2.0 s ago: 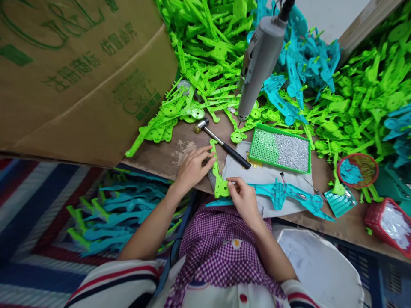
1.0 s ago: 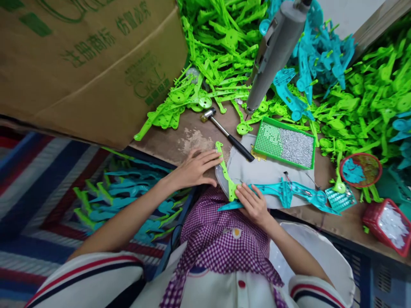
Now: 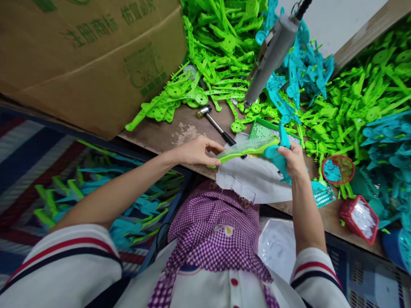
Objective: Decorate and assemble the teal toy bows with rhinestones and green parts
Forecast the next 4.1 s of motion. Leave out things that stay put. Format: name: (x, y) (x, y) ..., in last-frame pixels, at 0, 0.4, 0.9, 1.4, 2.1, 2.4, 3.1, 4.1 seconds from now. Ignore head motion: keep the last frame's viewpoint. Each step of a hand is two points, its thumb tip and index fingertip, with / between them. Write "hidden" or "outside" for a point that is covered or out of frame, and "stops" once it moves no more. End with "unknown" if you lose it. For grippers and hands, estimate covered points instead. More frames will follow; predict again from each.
teal toy bow body: (283, 159) (282, 159) (271, 173) stops
green bow arm with translucent blade: (244, 151) (244, 151) (217, 152) (217, 153) stops
gray electric screwdriver: (270, 58) (270, 58) (270, 58) (270, 58) (279, 72) (293, 105) (295, 111) (231, 82)
left hand: (220, 163)/(228, 154) (219, 160)/(227, 154) (204, 139)/(215, 139) (219, 150)/(220, 138) stops
right hand: (276, 147)/(277, 150) (275, 152)/(279, 158) (230, 180)/(223, 169) (222, 186)/(222, 170) (267, 81)/(264, 80) (288, 101)/(277, 105) (290, 108)/(278, 111) (225, 81)/(215, 91)

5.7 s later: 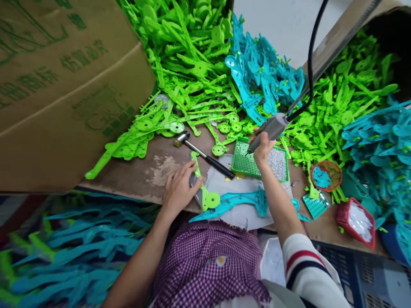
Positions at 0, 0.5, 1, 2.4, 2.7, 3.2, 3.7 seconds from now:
teal toy bow body: (259, 200) (259, 200) (259, 200) (259, 200) (259, 199) (254, 190) (254, 190)
green bow arm with translucent blade: (202, 184) (201, 183) (204, 184) (200, 180) (198, 177) (193, 168) (192, 168)
gray electric screwdriver: (268, 132) (267, 131) (222, 142) (266, 140) (278, 138) stops
left hand: (200, 178)/(199, 167) (200, 178)/(199, 167) (201, 179)/(197, 164) (204, 180)/(196, 160) (217, 195)/(217, 195) (212, 178)/(210, 180) (212, 179)/(207, 181)
right hand: (263, 131)/(254, 132) (263, 131)/(253, 131) (216, 149)/(204, 146) (248, 146)/(235, 145) (276, 137)/(264, 138) stops

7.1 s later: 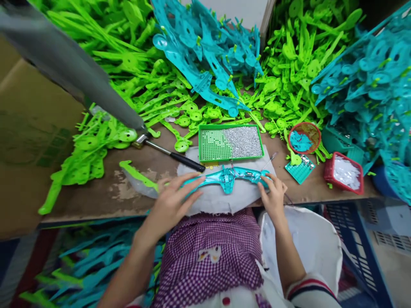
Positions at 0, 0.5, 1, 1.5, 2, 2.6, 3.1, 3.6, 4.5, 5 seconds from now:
green bow arm with translucent blade: (145, 181) (154, 181) stops
green bow arm with round hub: hidden hidden hidden hidden hidden (270, 122) (286, 137) (289, 189) (275, 168) (279, 171)
left hand: (207, 190)/(216, 177) (272, 189)/(275, 185) (285, 185)/(298, 177) (267, 174)/(268, 175) (257, 168)/(259, 169) (258, 171)/(261, 171) (259, 174)/(260, 174) (259, 177)/(259, 178) (252, 182)/(251, 184) (252, 184)/(251, 187)
right hand: (260, 183)/(260, 177) (288, 195)/(287, 191) (290, 185)/(287, 181) (290, 163)/(286, 163) (271, 126)/(268, 126) (272, 120)/(272, 120) (308, 152)/(307, 151) (302, 218)/(301, 213) (269, 188)/(266, 174) (268, 188)/(265, 176)

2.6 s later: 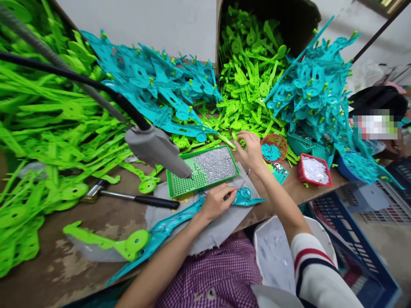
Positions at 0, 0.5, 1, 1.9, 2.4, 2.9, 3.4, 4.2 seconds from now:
teal toy bow body: (199, 206) (198, 207) (201, 208) (203, 212) (205, 216) (199, 218) (203, 218) (196, 217)
green bow arm with round hub: (235, 144) (250, 157) (267, 204) (252, 184) (257, 186) (249, 184) (251, 187) (249, 188)
left hand: (235, 193)/(239, 192) (238, 196)/(239, 195) (239, 198)/(240, 199) (232, 206)/(233, 208) (233, 208)/(233, 211) (230, 209)/(229, 212) (231, 196)/(233, 197) (242, 212)/(246, 207)
right hand: (236, 142)/(236, 141) (271, 166)/(271, 165) (286, 231)/(283, 227) (251, 207)/(246, 193) (250, 207)/(245, 195) (245, 209)/(240, 198) (247, 212)/(242, 211) (248, 213)/(244, 216)

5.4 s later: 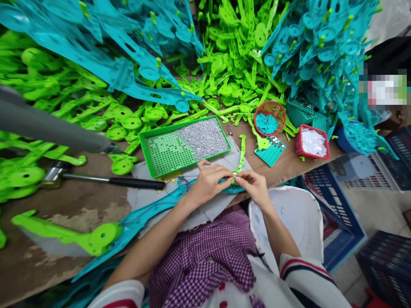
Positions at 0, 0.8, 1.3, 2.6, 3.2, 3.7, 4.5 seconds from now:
teal toy bow body: (182, 192) (183, 195) (183, 194) (175, 195) (174, 195) (175, 195) (192, 196)
green bow arm with round hub: (241, 161) (241, 162) (241, 161) (239, 163) (240, 163) (238, 167) (236, 173)
left hand: (233, 177)/(234, 178) (237, 185)/(241, 179) (241, 193)/(245, 181) (231, 197)/(241, 187) (230, 196)/(240, 188) (229, 198)/(239, 190) (245, 160)/(243, 160)
right hand: (236, 179)/(235, 177) (249, 159)/(248, 159) (244, 148)/(245, 148) (245, 154)/(245, 155) stops

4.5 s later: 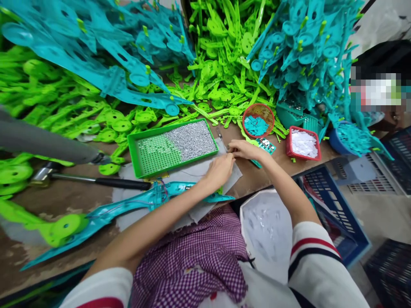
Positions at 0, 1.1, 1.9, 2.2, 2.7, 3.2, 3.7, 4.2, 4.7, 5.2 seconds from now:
left hand: (232, 161)/(232, 161) (226, 170)/(225, 163) (226, 174)/(223, 171) (227, 174)/(225, 170) (226, 172)/(224, 171) (227, 173)/(223, 173) (226, 172)/(226, 170) (225, 173)/(228, 173) stops
right hand: (231, 155)/(232, 155) (231, 156)/(232, 155) (231, 156)/(232, 155) (231, 156)/(232, 155) (232, 156)/(233, 155) (231, 156)/(231, 155) (231, 166)/(226, 163) (234, 164)/(230, 163) (230, 165)/(227, 165) (230, 163)/(228, 164)

